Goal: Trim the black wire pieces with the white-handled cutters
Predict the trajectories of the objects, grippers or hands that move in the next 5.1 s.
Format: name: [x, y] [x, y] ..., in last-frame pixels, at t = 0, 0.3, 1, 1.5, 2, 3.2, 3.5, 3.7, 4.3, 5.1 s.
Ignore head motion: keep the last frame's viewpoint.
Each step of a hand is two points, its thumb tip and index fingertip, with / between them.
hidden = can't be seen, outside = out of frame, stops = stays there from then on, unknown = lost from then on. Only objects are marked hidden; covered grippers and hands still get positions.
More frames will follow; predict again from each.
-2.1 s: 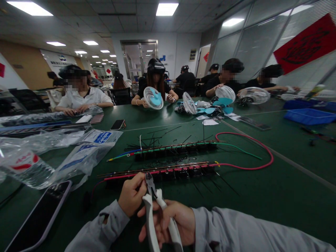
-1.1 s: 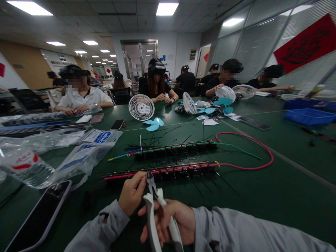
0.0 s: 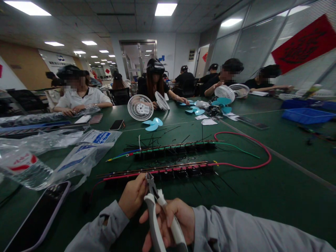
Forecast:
left hand: [147, 179]/[152, 181] [146, 179]/[149, 185] [146, 181]/[148, 187] [146, 181]/[148, 187] [147, 178]/[149, 184] [147, 179]/[150, 184] [147, 179]/[150, 185] stops
right hand: [170, 220]/[137, 220] [169, 220]/[138, 221] [170, 219]/[139, 223] [170, 217]/[144, 230] [167, 206]/[146, 217] [165, 213]/[142, 218] [167, 218]/[138, 222] [167, 218]/[137, 221] [165, 215]/[144, 223] [162, 205]/[153, 218]

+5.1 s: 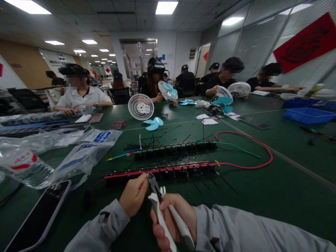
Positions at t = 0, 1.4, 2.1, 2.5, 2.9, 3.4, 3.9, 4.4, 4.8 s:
right hand: [163, 205]/[154, 218] [166, 211]/[144, 226] [167, 213]/[141, 224] [168, 214]/[142, 226] [167, 211]/[149, 224] [164, 204]/[155, 218] [163, 203]/[154, 219] [164, 204]/[154, 218] [167, 209]/[143, 222]

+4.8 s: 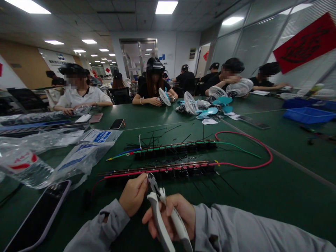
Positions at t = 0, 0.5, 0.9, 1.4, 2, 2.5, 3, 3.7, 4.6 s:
left hand: [148, 179]/[149, 187] [147, 179]/[150, 186] [148, 179]/[151, 184] [148, 179]/[151, 187] [148, 178]/[153, 181] [149, 179]/[150, 186] [148, 179]/[150, 187] [148, 179]/[152, 184] [149, 180]/[155, 183]
right hand: [167, 209]/[143, 222] [171, 214]/[140, 224] [171, 213]/[141, 224] [170, 211]/[142, 225] [167, 206]/[152, 218] [162, 203]/[154, 217] [163, 203]/[153, 218] [169, 214]/[137, 220] [170, 213]/[139, 226]

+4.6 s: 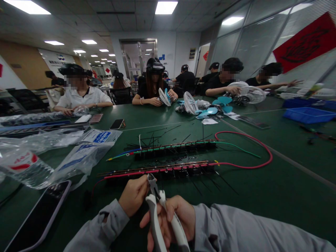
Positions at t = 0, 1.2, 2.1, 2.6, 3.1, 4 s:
left hand: [149, 180]/[155, 183] [148, 179]/[154, 182] [149, 180]/[154, 173] [148, 177]/[154, 175] [149, 180]/[153, 175] [147, 180]/[153, 180]
right hand: [170, 213]/[139, 226] [168, 205]/[152, 215] [166, 200]/[154, 212] [166, 203]/[154, 215] [166, 205]/[155, 217] [165, 205]/[153, 218]

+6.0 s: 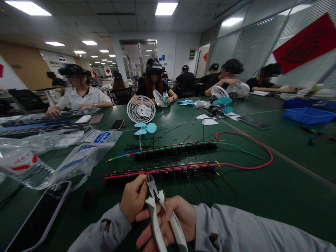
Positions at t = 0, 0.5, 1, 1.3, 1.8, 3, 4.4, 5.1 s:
right hand: [167, 214]/[137, 218] [163, 212]/[154, 221] [163, 208]/[154, 219] [163, 210]/[152, 220] [162, 219]/[149, 216] [167, 220]/[153, 217] [165, 223]/[143, 222] [166, 222]/[149, 226]

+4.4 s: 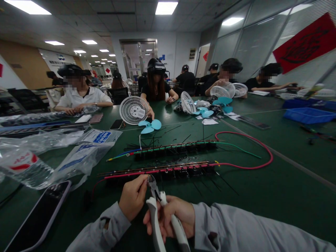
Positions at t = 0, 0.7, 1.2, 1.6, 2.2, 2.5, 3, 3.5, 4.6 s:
left hand: [147, 180]/[152, 180] [146, 180]/[151, 183] [147, 181]/[153, 181] [147, 181]/[154, 180] [147, 181]/[155, 179] [148, 181]/[155, 180] [147, 182]/[155, 179] [139, 171]/[144, 170] [130, 162]/[135, 162]
right hand: [165, 223]/[142, 222] [166, 221]/[149, 226] [172, 218]/[155, 225] [170, 207]/[155, 222] [165, 208]/[159, 221] [164, 208]/[158, 222] [164, 210]/[157, 223] [168, 214]/[158, 222] [158, 216]/[147, 198]

